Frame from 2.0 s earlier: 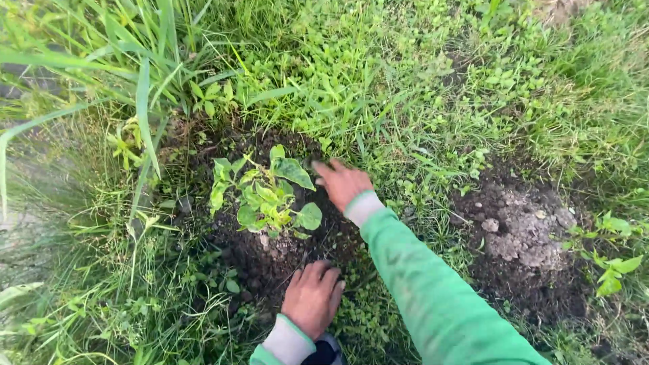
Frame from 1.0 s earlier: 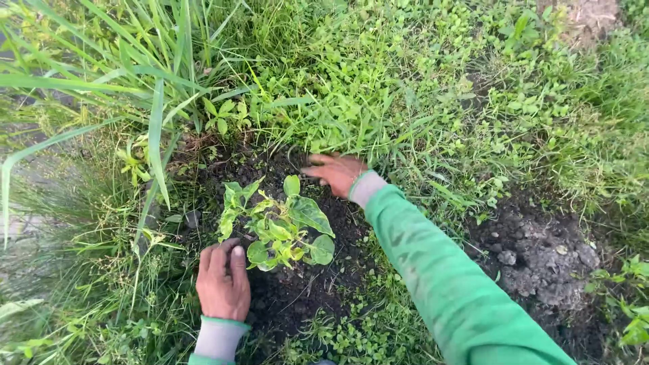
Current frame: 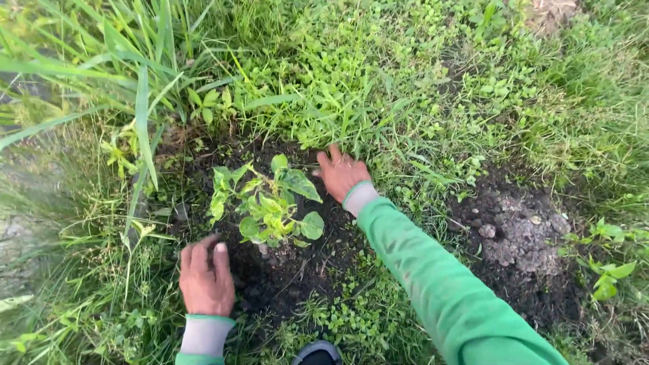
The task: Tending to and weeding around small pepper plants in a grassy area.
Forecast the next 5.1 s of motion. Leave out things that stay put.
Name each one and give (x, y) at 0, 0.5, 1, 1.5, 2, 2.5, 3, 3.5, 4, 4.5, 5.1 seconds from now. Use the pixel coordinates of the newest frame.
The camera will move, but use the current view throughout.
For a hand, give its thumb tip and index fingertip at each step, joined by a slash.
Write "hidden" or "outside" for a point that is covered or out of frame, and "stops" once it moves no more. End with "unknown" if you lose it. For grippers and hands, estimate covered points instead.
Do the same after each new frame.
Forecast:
left hand: (218, 246)/(213, 238) (230, 244)/(224, 236) (148, 264)/(141, 252) (238, 217)/(225, 212) (246, 216)/(249, 198) (244, 205)/(228, 190) (213, 214)/(199, 207) (229, 226)/(213, 213) (238, 225)/(223, 212) (240, 232)/(227, 218) (215, 235)/(203, 223)
right hand: (326, 171)/(323, 152) (306, 176)/(306, 153) (292, 298)/(292, 286) (329, 177)/(317, 166) (317, 171)/(302, 167) (352, 180)/(347, 174) (344, 183)/(343, 173) (353, 169)/(347, 161) (341, 195)/(343, 183) (340, 185)/(346, 168) (286, 353)/(270, 334)

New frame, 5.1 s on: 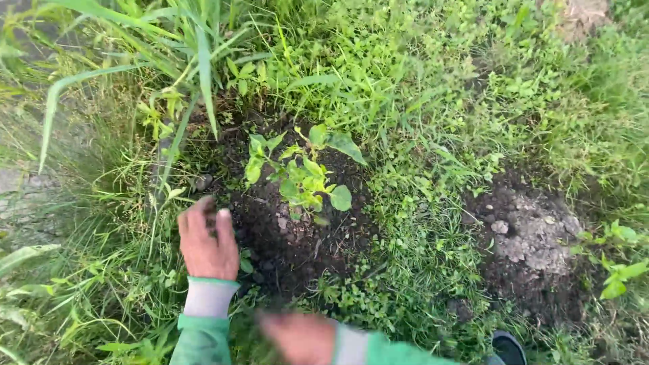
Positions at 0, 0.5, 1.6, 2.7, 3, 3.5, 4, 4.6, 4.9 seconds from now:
left hand: (225, 213)/(213, 200) (266, 256)/(259, 257) (290, 298)/(298, 280) (175, 243)/(158, 222) (131, 203)/(134, 219) (193, 191)/(157, 174) (187, 191)/(154, 182) (223, 170)/(217, 161) (219, 162)/(221, 149)
right hand: (284, 337)/(269, 317) (346, 231)/(338, 225) (368, 213)/(359, 208) (281, 331)/(272, 319) (297, 319)/(276, 307) (315, 316)/(302, 304) (336, 312)/(324, 302) (328, 255)/(319, 238) (333, 265)/(324, 247)

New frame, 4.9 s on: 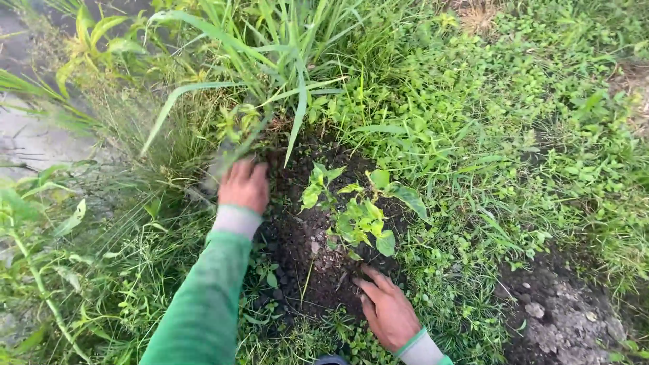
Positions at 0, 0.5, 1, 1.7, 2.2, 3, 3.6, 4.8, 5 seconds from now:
left hand: (262, 180)/(265, 168) (161, 237)/(162, 235) outside/(291, 310) (226, 308)/(218, 315) (376, 352)/(366, 345) (585, 257)/(573, 229) (565, 188)/(544, 172) (509, 213)/(512, 210) (533, 200)/(534, 189)
right hand: (365, 300)/(357, 279) (389, 282)/(381, 269) (407, 363)/(393, 315) (452, 296)/(451, 286) outside/(470, 349) outside outside (589, 265)/(598, 255) (582, 243)/(588, 234)

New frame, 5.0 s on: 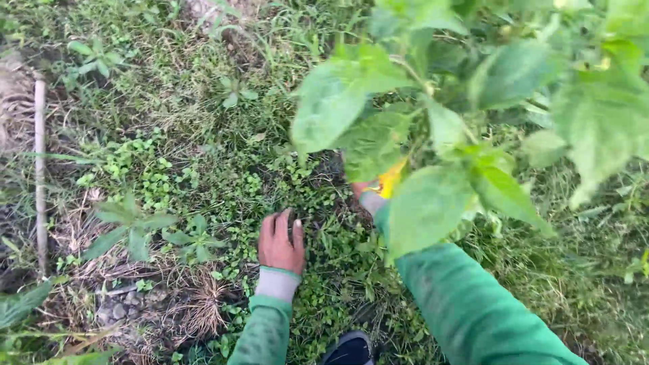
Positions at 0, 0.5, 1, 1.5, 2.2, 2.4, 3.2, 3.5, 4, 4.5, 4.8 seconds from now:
clump of weeds and dry straw: (340, 195) (340, 195) (303, 222) (316, 247) (279, 270) (279, 270) (279, 270) (279, 270) (279, 270) (279, 270) hidden
left hand: (298, 223)/(291, 212) (336, 203)/(324, 176) (291, 227)/(287, 216) (321, 181)/(320, 177) (311, 239)/(285, 214) (333, 257)/(317, 229) (289, 253)/(272, 236) (296, 255)/(279, 239) (329, 257)/(321, 237) (315, 232)/(300, 211) (326, 239)/(323, 223)
right hand: (355, 195)/(352, 182) (337, 263)/(326, 248) (335, 226)/(317, 227) (348, 240)/(345, 221) (336, 185)/(333, 164) (333, 184)/(331, 164) (323, 199)/(315, 179) (315, 201)/(307, 195) (349, 207)/(339, 198) (335, 226)/(325, 214) (341, 281)/(328, 271)

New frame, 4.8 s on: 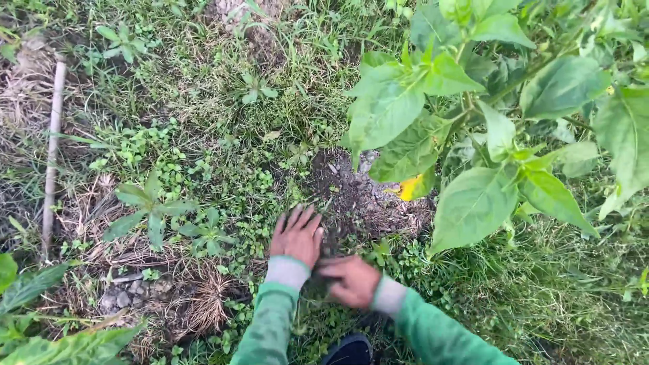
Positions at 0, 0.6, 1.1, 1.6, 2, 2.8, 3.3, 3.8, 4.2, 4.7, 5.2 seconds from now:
clump of leafy weeds with soil: hidden hidden hidden (377, 255) (381, 264) (379, 270) (404, 279) (393, 289) (393, 259) (412, 292) (412, 292)
left hand: (324, 231)/(321, 215) (310, 232)/(304, 220) (334, 204)/(340, 189) (337, 236)/(333, 213) (371, 308)/(365, 287) (359, 277)/(364, 267) (398, 269)/(386, 242) (396, 329)/(389, 310) (384, 249)/(375, 240) (400, 281)/(386, 268) (384, 258)/(375, 257)
right hand: (336, 273)/(324, 263) (349, 197)/(341, 191) (359, 231)/(351, 222) (376, 227)/(362, 215) (394, 227)/(386, 208) (389, 262)/(382, 252) (399, 251)/(418, 228) (412, 282)/(424, 267) (401, 255)/(406, 252) (410, 244)/(430, 232) (424, 240)/(433, 245)

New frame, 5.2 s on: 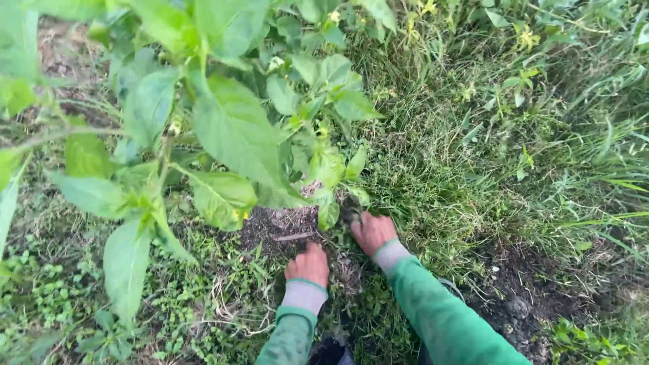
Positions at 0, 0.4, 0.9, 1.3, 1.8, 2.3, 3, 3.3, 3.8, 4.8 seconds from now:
tuft of grass with roots: hidden hidden (361, 197) (348, 170) (348, 161) (385, 149) (397, 145) (382, 159) (404, 166) (382, 148)
left hand: (318, 249)/(311, 250) (322, 286)/(304, 288) (343, 297)/(337, 259) (349, 267)/(339, 233) (368, 292)/(359, 250) (333, 256)/(333, 223) (337, 254)/(339, 222) (389, 292)/(388, 257) (383, 290)/(380, 254) (404, 258)/(399, 233)
right hand: (353, 222)/(363, 224) (354, 253)/(357, 237) (341, 284)/(337, 261) (341, 188)/(344, 179) (332, 179)/(349, 154) (402, 171)/(409, 162) (409, 177)/(412, 164) (365, 202)/(370, 188) (414, 182)/(419, 178) (374, 175)/(367, 156)

